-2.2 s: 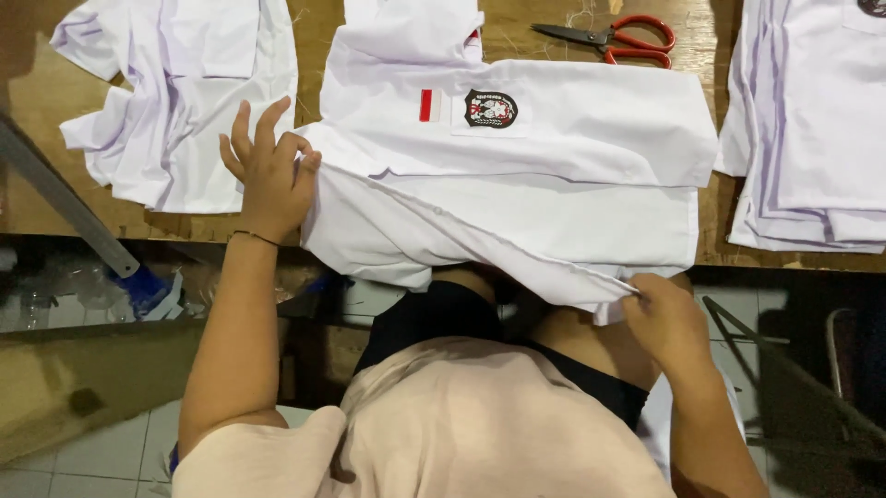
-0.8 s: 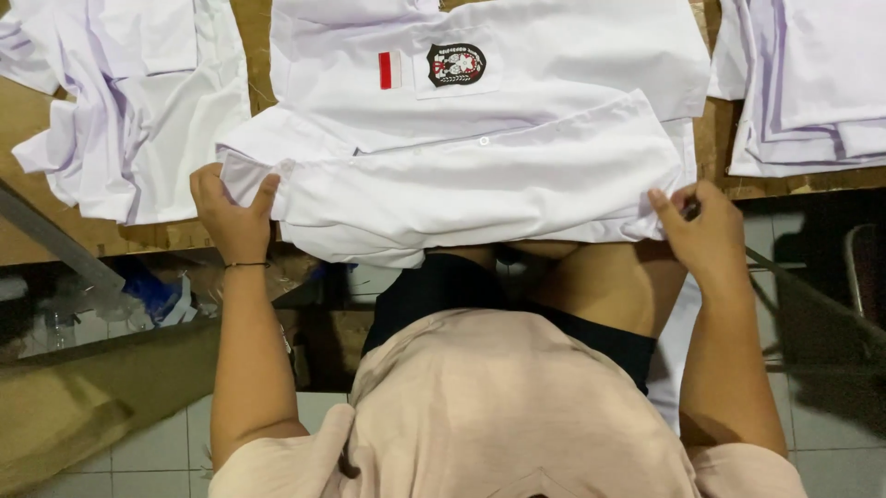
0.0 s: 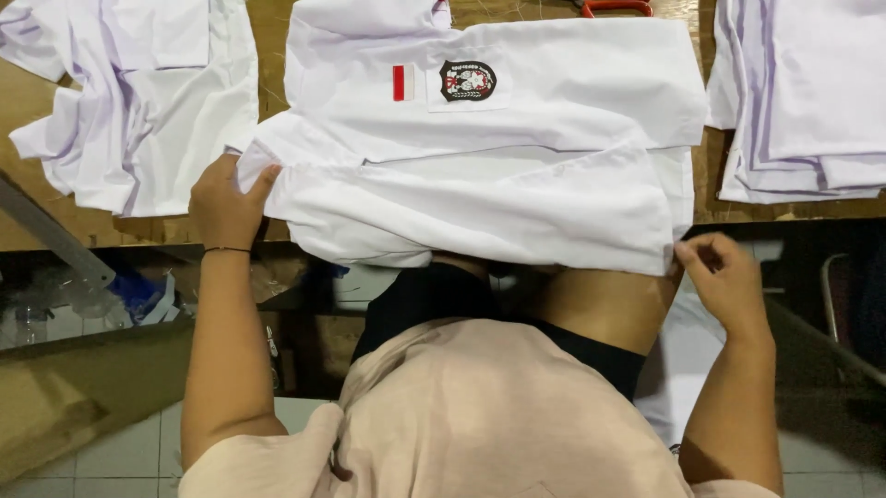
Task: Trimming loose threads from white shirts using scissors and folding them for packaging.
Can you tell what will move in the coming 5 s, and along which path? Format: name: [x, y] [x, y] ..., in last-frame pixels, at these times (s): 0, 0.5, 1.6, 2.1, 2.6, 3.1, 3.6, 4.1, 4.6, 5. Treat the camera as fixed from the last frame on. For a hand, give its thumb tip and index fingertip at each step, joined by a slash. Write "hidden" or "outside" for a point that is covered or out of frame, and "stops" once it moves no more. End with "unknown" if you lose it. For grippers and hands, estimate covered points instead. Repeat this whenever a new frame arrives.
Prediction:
red-handled scissors: [598, 7] [598, 7] [598, 7] [598, 7] outside outside outside [728, 114] [686, 201] [664, 199]
left hand: [276, 163]/[245, 182] [272, 168]/[242, 181] [455, 156]/[457, 139] [585, 154]/[585, 129] outside/[579, 6] outside outside [559, 136]/[576, 126] [578, 153]/[577, 139] [582, 140]/[581, 137]
right hand: [679, 247]/[682, 255] [635, 174]/[649, 170] [623, 153]/[630, 141] [622, 61]/[620, 54] [625, 16]/outside [616, 11]/outside outside [696, 158]/[716, 147] [665, 247]/[697, 225] [646, 248]/[682, 222]

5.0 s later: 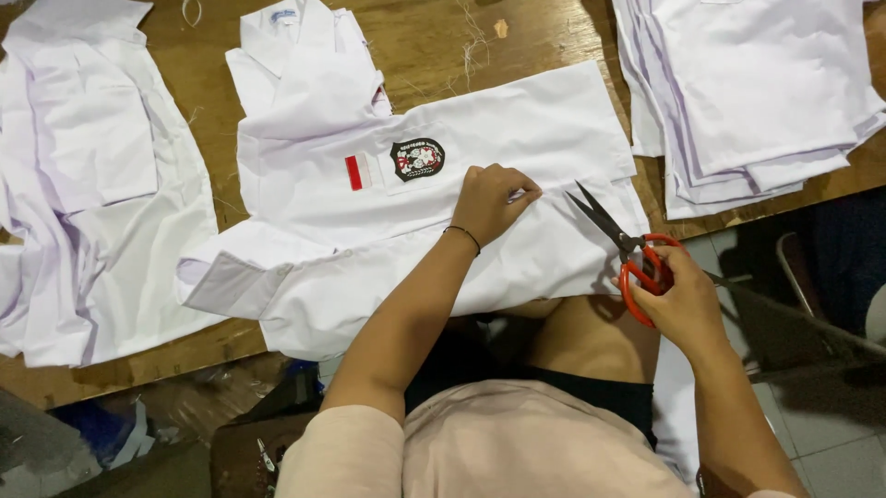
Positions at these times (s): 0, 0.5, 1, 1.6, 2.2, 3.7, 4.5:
red-handled scissors: [627, 243] [608, 240] [601, 235] [602, 234] [600, 233] [619, 246] [611, 237]
left hand: [536, 195]/[535, 193] [535, 184]/[534, 183] [534, 181]/[531, 182] [533, 178]/[529, 187] [535, 186]/[534, 192] [524, 232]/[524, 236] [388, 372]/[392, 375]
right hand: [622, 285]/[647, 253] [614, 275]/[638, 247] [613, 272]/[635, 240] [618, 265]/[632, 253] [619, 261]/[639, 249] [629, 282]/[637, 269] [625, 272]/[624, 256]

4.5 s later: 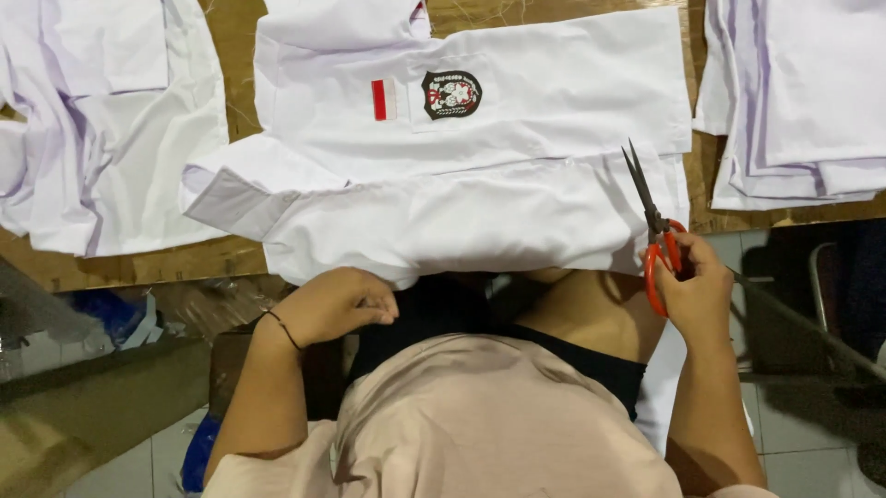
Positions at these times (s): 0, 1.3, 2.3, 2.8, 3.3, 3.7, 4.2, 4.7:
red-handled scissors: [655, 220] [611, 224] [569, 212] [568, 212] [623, 200] [650, 197] [683, 187] [688, 184]
left hand: [390, 319]/[394, 323] [501, 154]/[500, 161] [510, 148]/[505, 149] [510, 149]/[506, 153] [463, 110]/[466, 132] [495, 56]/[490, 71] [466, 48]/[479, 13] [429, 202]/[430, 176]
right hand: [657, 259]/[661, 241] [610, 265]/[631, 236] [580, 245]/[601, 214] [585, 243]/[605, 217] [614, 230]/[621, 223] [655, 212]/[634, 217] [696, 207]/[650, 221] [687, 200]/[650, 207]

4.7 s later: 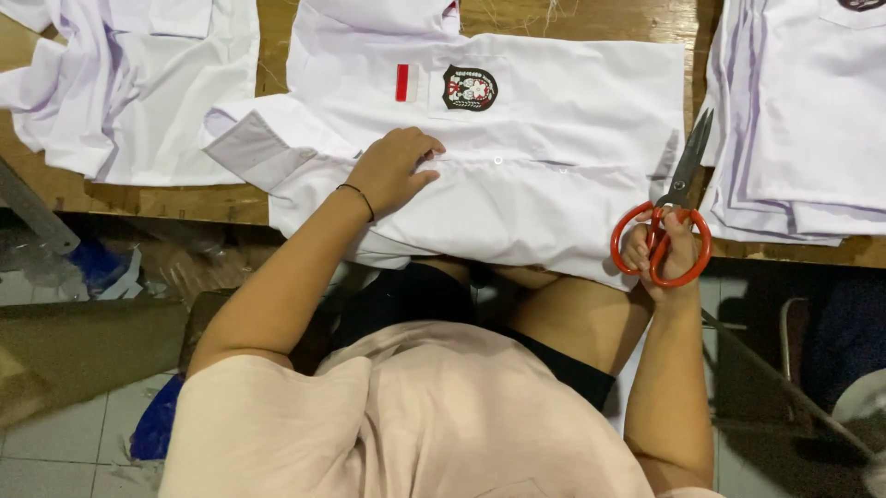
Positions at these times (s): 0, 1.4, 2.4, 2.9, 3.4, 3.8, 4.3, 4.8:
red-handled scissors: [676, 196] [646, 188] [486, 183] [533, 173] [616, 189] [622, 196] [613, 190] [611, 191]
left hand: [435, 176]/[439, 153] [416, 134]/[415, 143] [408, 133]/[407, 145] [379, 114]/[392, 127] [489, 71]/[484, 81] [506, 21]/outside [392, 131]/[404, 110] [379, 196]/[383, 173]
right hand: [673, 211]/[639, 215] [635, 211]/[626, 204] [500, 213]/[517, 181] [537, 210]/[552, 181] [648, 206]/[586, 212] [647, 222]/[586, 227] [627, 217]/[587, 213] [618, 220]/[580, 215]

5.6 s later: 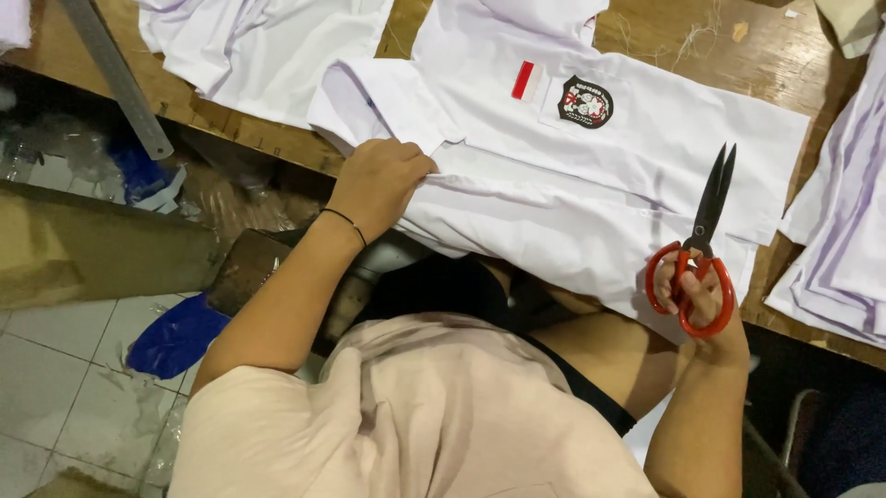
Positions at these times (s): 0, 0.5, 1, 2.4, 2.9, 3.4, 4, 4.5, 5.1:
red-handled scissors: [699, 238] [643, 207] [592, 211] [545, 206] [540, 204] [533, 198] [525, 189] [520, 186] [518, 185]
left hand: [407, 171]/[424, 177] [456, 175]/[455, 170] [470, 139]/[469, 137] [468, 147]/[467, 145] [462, 148]/[465, 138] [463, 135]/[460, 136] stops
right hand: [682, 269]/[661, 269] [636, 236]/[623, 222] [569, 256]/[599, 231] [542, 245]/[576, 211] [540, 245]/[569, 210] [532, 238]/[563, 204] [536, 224]/[562, 198] [536, 220]/[555, 197] [530, 220]/[554, 195]

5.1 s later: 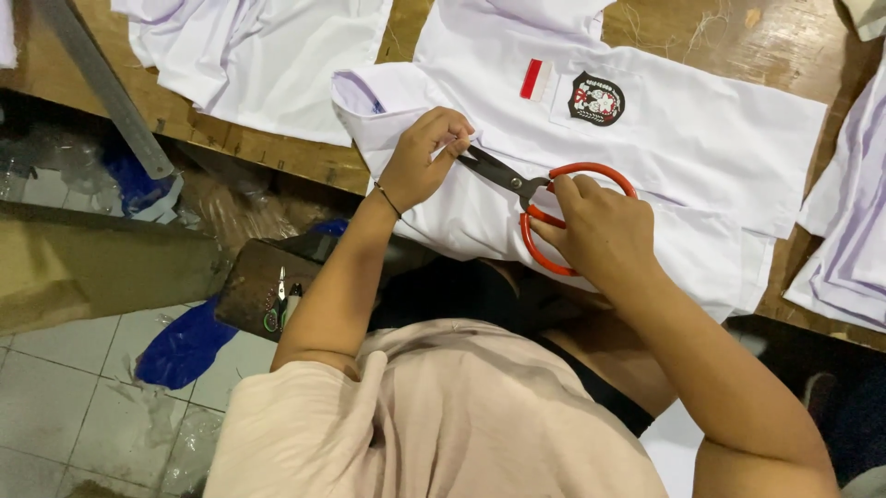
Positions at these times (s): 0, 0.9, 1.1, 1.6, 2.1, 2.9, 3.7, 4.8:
red-handled scissors: [526, 188] [537, 190] [538, 191] [543, 193] [539, 191] [578, 185] [664, 205] [578, 223]
left hand: [471, 139]/[463, 146] [468, 140]/[463, 146] [468, 139]/[464, 145] [467, 139]/[465, 144] [463, 137]/[462, 142] [439, 112]/[454, 125] [386, 185]/[386, 159] [421, 113]/[416, 116]
right hand: [540, 223]/[564, 197] [549, 221]/[569, 193] [550, 223]/[567, 191] [556, 227]/[569, 198] [559, 227]/[565, 199] [580, 219]/[585, 201] [688, 226]/[630, 229] [565, 272]/[577, 233]

